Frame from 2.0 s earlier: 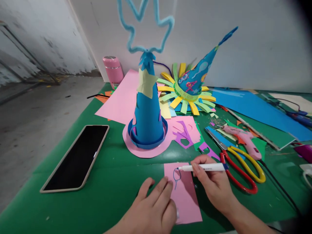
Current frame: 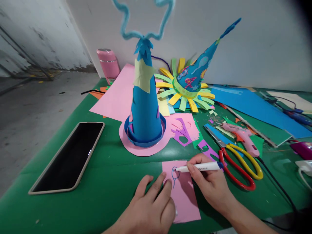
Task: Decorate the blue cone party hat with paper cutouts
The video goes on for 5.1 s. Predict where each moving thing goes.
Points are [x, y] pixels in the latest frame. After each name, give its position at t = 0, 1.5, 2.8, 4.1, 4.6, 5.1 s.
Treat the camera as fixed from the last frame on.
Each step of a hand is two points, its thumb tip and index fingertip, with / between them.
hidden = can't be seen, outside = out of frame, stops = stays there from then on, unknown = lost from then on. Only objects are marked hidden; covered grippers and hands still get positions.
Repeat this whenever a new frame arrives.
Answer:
left hand: [172, 205]/[168, 205] [169, 196]/[165, 199] [172, 204]/[167, 204] [173, 206]/[168, 204] stops
right hand: [189, 166]/[189, 171] [192, 162]/[192, 169] [191, 163]/[192, 169] [190, 164]/[191, 170] [190, 164]/[191, 170] [194, 162]/[196, 168]

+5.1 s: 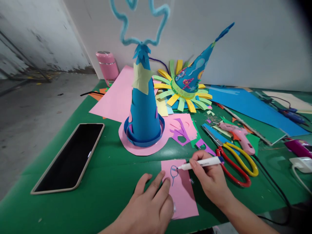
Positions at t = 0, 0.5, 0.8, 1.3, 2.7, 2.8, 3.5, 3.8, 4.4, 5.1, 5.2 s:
white marker pen: [200, 163] [202, 165] [200, 163] [200, 164] [200, 166] [200, 166] [201, 164] [204, 161] [197, 169] stops
left hand: [172, 204]/[167, 202] [171, 199]/[166, 200] [168, 195]/[163, 199] [167, 196]/[163, 199] [172, 203]/[167, 201] [172, 203]/[167, 201] [171, 203]/[168, 200] [172, 207]/[169, 201] [173, 199]/[165, 199] [172, 201]/[166, 200] [172, 204]/[167, 201]
right hand: [191, 160]/[193, 166] [193, 162]/[190, 164] [193, 158]/[191, 163] [192, 161]/[192, 168] [189, 164]/[190, 170] [189, 164]/[191, 170] [192, 161]/[194, 167] [197, 158]/[196, 163] [190, 167]/[190, 174] stops

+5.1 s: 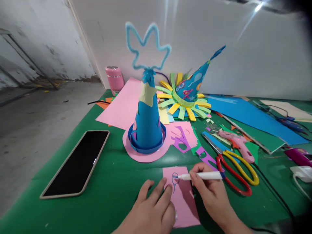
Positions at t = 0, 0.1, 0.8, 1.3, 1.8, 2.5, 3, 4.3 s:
white marker pen: [201, 176] [200, 177] [198, 179] [198, 178] [197, 179] [204, 175] [216, 173] [211, 169]
left hand: [174, 210]/[168, 208] [174, 213]/[170, 210] [175, 212]/[171, 211] [173, 213]/[169, 213] [174, 214]/[170, 213] [174, 215]/[170, 214] [174, 214]/[169, 212] [165, 175]/[169, 172]
right hand: [192, 174]/[193, 181] [192, 174]/[193, 181] [188, 177]/[189, 181] [189, 176]/[191, 181] [187, 178]/[189, 182] [193, 173]/[195, 177] [207, 169]/[206, 169] [210, 165]/[203, 163]

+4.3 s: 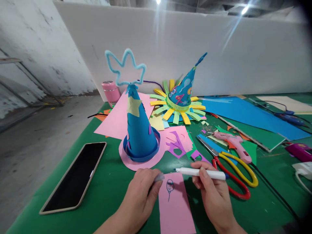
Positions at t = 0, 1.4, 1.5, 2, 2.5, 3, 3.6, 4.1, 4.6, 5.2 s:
white marker pen: [201, 173] [191, 186] [190, 187] [187, 186] [185, 190] [202, 157] [184, 145] stops
clear marker cap: [159, 177] [163, 189] [163, 189] [166, 194] [164, 199] [183, 144] [181, 136] stops
small pink paper with balloon drawing: [175, 203] [175, 203] [175, 203] [175, 203] [175, 203] [176, 200] [178, 199] [175, 201] [170, 199] [182, 178]
left hand: [158, 182]/[162, 179] [159, 193]/[165, 185] [159, 193]/[165, 185] [162, 198]/[168, 193] [165, 202]/[167, 213] [158, 198]/[160, 185] [165, 205]/[165, 201] [155, 190]/[157, 185] [164, 191]/[162, 203] [172, 163]/[165, 179]
right hand: [201, 169]/[194, 167] [186, 183]/[185, 186] [186, 184]/[185, 187] [182, 187]/[182, 189] [180, 190]/[181, 191] [193, 159]/[189, 153] [182, 168]/[175, 162] [176, 173]/[177, 177] [181, 175]/[184, 174] [233, 168]/[232, 167]

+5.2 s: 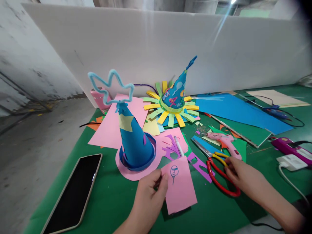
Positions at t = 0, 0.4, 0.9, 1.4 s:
small pink paper with balloon drawing: [179, 185] [166, 174] [167, 183] [166, 186]
scissors with red and yellow handles: [216, 164] [222, 167] [212, 190] [205, 201]
left hand: [169, 175]/[163, 191] [159, 165]/[161, 165] [157, 171]/[161, 168] [158, 173]/[163, 172]
right hand: [226, 167]/[225, 166] [227, 169]/[216, 167] [221, 221]/[208, 178] outside/[203, 192]

